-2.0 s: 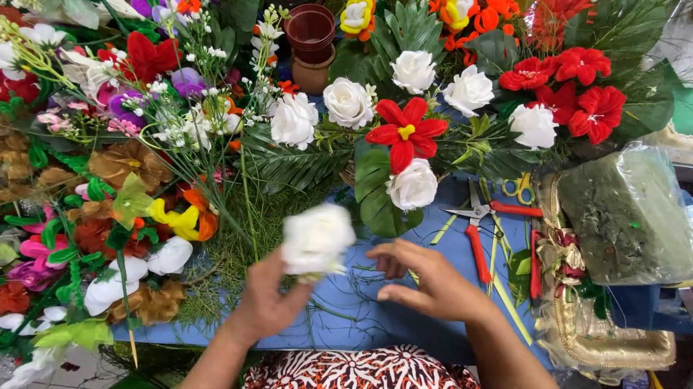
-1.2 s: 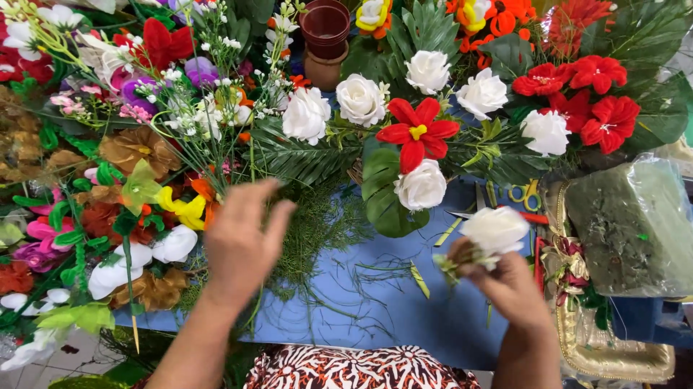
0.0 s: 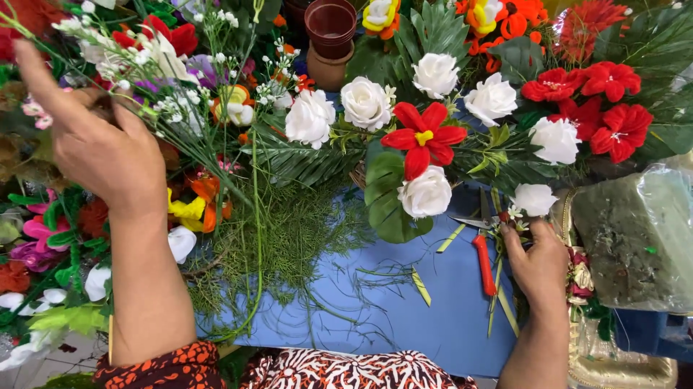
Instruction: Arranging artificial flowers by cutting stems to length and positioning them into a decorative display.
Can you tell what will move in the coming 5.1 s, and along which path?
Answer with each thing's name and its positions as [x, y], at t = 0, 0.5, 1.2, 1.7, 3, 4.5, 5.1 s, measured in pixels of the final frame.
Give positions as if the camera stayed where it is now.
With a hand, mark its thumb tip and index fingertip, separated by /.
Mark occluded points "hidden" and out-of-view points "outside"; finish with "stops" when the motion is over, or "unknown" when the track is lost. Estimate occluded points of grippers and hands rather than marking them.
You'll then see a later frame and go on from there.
white rose with short leafy stem: [531, 204] [531, 199] [522, 199] [521, 198] [513, 201] [519, 199] [519, 199]
long-stemmed bunch of small white flowers: [135, 103] [148, 114] [173, 131] [87, 138] [71, 156] [99, 166] [99, 166]
baby's breath spray with white buds: [200, 103] [200, 103] [200, 103] [200, 103] [200, 103] [194, 84] [186, 84]
left hand: [104, 86]/[35, 67] [179, 127]/[95, 92] [231, 170]/[206, 163] [143, 154]/[115, 156] [119, 134]/[27, 117] [210, 134]/[207, 138] [231, 149]/[222, 142]
right hand: [505, 228]/[529, 250] [507, 224]/[529, 229] [505, 228]/[522, 222] [507, 225]/[524, 217] [516, 221]/[532, 214] [533, 222]/[539, 214] [265, 292]/[273, 224]

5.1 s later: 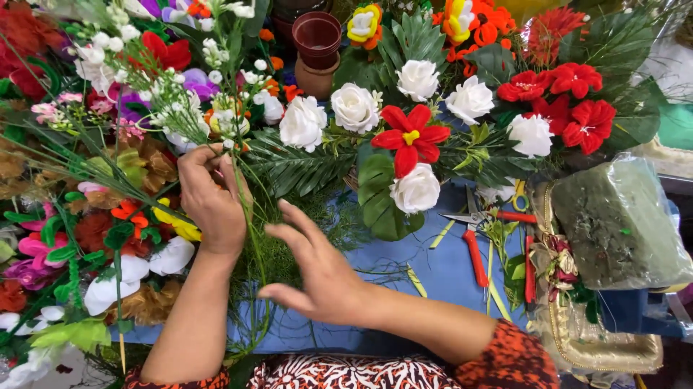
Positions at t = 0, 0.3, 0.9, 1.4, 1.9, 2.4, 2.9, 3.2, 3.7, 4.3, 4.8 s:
baby's breath spray with white buds: [179, 97] [183, 96] [143, 89] [144, 87] [174, 87] stops
long bare green stem: [256, 246] [255, 235] [262, 232] [267, 238] [268, 226] stops
left hand: [223, 158]/[214, 152] [229, 164]/[219, 157] [201, 155]/[190, 149] [194, 156]/[171, 140] [230, 173]/[209, 161] [314, 150]/[307, 115] [303, 157]/[312, 132] [331, 153]/[336, 123] [361, 176]/[378, 151] [356, 170]/[367, 146] [354, 171]/[364, 147]
right hand: [262, 294]/[268, 228] [238, 253]/[263, 179] [258, 246]/[258, 205] [261, 257]/[270, 197] [328, 183]/[334, 160] [353, 155]/[347, 127] [351, 159]/[342, 129] [357, 176]/[345, 145] [388, 256]/[387, 238] [446, 173]/[441, 143] [438, 171]/[437, 144]

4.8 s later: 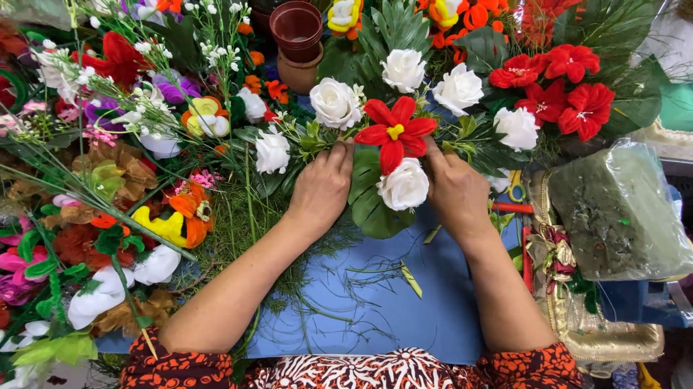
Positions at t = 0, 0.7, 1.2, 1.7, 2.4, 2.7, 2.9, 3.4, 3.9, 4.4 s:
left hand: [341, 168]/[350, 142] [342, 165]/[352, 140] [342, 171]/[353, 141] [341, 167]/[337, 149] [355, 141]/[347, 132] [349, 133]/[342, 132] [345, 131]/[345, 135] [345, 130]/[344, 130] [341, 132]/[340, 129] [324, 173]/[327, 148]
right hand: [427, 164]/[425, 136] [427, 169]/[426, 137] [425, 169]/[426, 136] [424, 168]/[424, 136] [414, 171]/[418, 158] stops

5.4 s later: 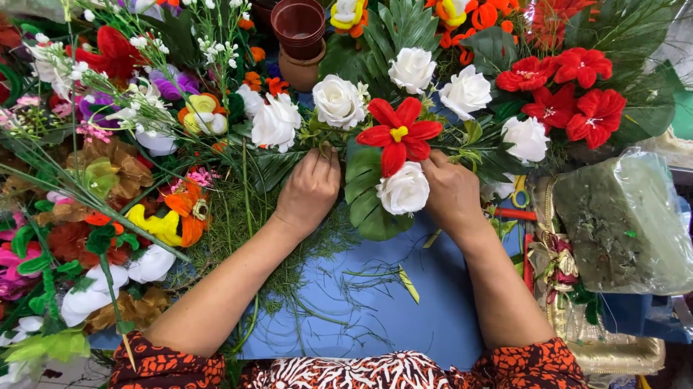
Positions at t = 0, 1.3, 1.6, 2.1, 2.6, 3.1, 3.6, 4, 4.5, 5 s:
left hand: [329, 163]/[334, 152] [350, 170]/[349, 145] [341, 173]/[349, 141] [344, 173]/[347, 141] [341, 169]/[352, 136] [349, 185]/[364, 155] [325, 205]/[326, 185] [209, 171]/[201, 170] [238, 168]/[224, 157] [214, 167]/[177, 163]
right hand: [415, 175]/[421, 164] [418, 176]/[418, 162] [419, 175]/[420, 164] [417, 177]/[418, 166] [414, 176]/[421, 167] [428, 175]/[422, 145] [463, 180]/[456, 150] [493, 185]/[490, 153] [492, 183]/[487, 152] [487, 181]/[482, 149]

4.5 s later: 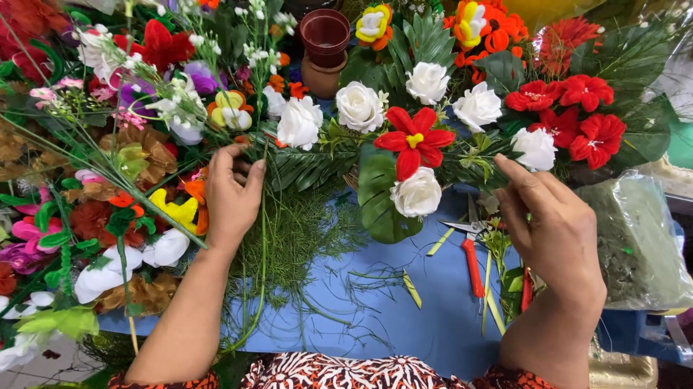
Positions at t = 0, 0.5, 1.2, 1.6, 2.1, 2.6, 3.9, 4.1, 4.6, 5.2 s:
long-stemmed bunch of small white flowers: [97, 168] [97, 168] [97, 168] [97, 168] [97, 168] [97, 168] [36, 190] [25, 194] [48, 205] [48, 205]
baby's breath spray with white buds: [179, 84] [168, 82] [171, 77] [171, 77] [165, 75] [150, 53] [30, 76] [57, 42] [135, 77] [135, 77]
left hand: [260, 163]/[248, 152] [239, 160]/[205, 153] [268, 97]/[265, 82] [261, 102]/[266, 98] [277, 96]/[264, 66] [216, 83]/[192, 26] [34, 90]/outside [92, 99]/[52, 50] [144, 88]/[139, 60] [304, 171]/[302, 151]
right hand: [503, 190]/[500, 160] [498, 188]/[495, 158] [498, 183]/[494, 155] [500, 184]/[499, 155] [508, 181]/[506, 154] [514, 182]/[511, 153] [528, 181]/[528, 148] [529, 181]/[528, 150] [534, 181]/[533, 150] [560, 185]/[564, 154]

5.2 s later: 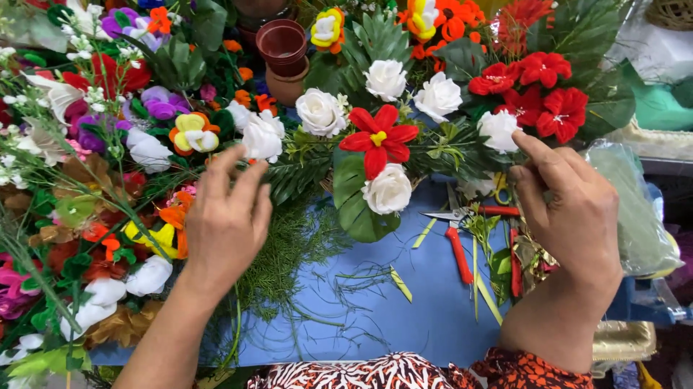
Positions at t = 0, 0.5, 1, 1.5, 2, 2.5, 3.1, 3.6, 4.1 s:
baby's breath spray with white buds: [60, 108] [60, 108] [60, 108] [60, 108] [60, 108] [60, 108] [60, 108] [63, 133] [52, 136]
left hand: [268, 182]/[262, 163] [327, 221]/[327, 184] [327, 212]/[329, 179] [326, 212]/[329, 182] [329, 220]/[330, 186] [310, 222]/[316, 195] [251, 221]/[244, 205] [129, 195]/[108, 223] [117, 194]/[103, 201]
right hand: [518, 165]/[516, 134] [436, 203]/[428, 178] [417, 209]/[411, 182] [417, 216]/[414, 190] [418, 217]/[412, 191] [416, 216]/[410, 192] [415, 220]/[408, 193] stops

